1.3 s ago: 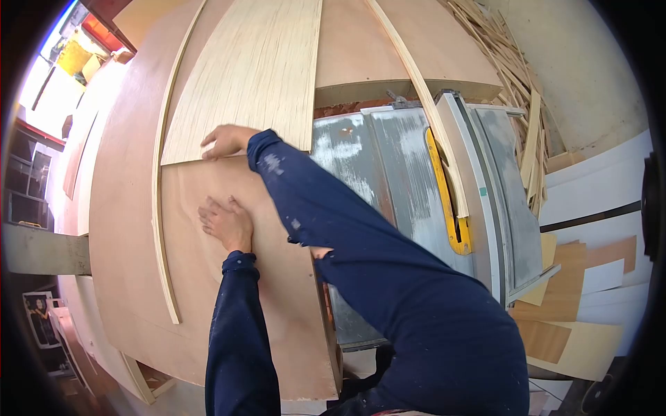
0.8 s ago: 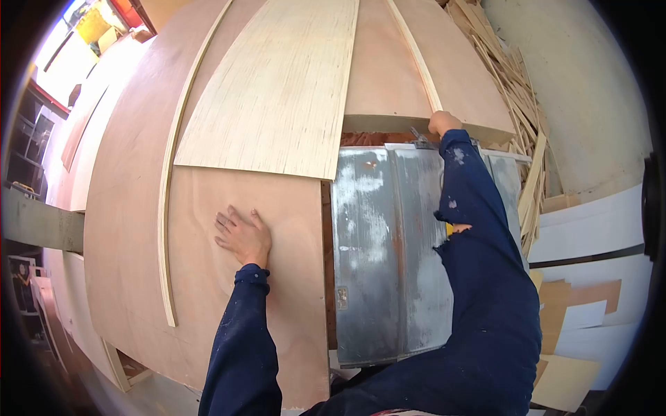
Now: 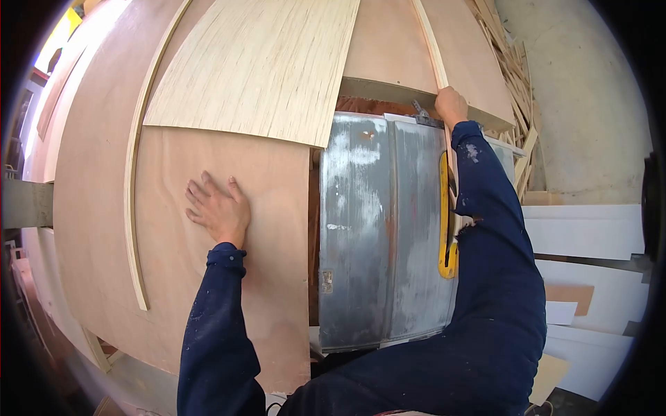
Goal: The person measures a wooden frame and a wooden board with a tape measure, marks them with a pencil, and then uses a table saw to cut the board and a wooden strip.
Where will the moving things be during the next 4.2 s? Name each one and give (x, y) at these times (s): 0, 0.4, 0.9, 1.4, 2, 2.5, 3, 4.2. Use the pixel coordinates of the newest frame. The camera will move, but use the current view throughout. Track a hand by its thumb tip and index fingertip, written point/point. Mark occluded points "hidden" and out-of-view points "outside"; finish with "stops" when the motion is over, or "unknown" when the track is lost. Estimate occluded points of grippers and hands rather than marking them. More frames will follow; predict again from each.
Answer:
long narrow wooden strip: (441, 78) (436, 61) (430, 45) (434, 53) (440, 68) (406, 15) (272, 107) (117, 168)
right hand: (440, 93)/(442, 97) (438, 77)/(441, 81) (436, 60)/(438, 65) (436, 67)/(442, 73) (440, 78)/(444, 81) (400, 18)/(399, 21) (239, 143)/(263, 132) (297, 148)/(312, 125)

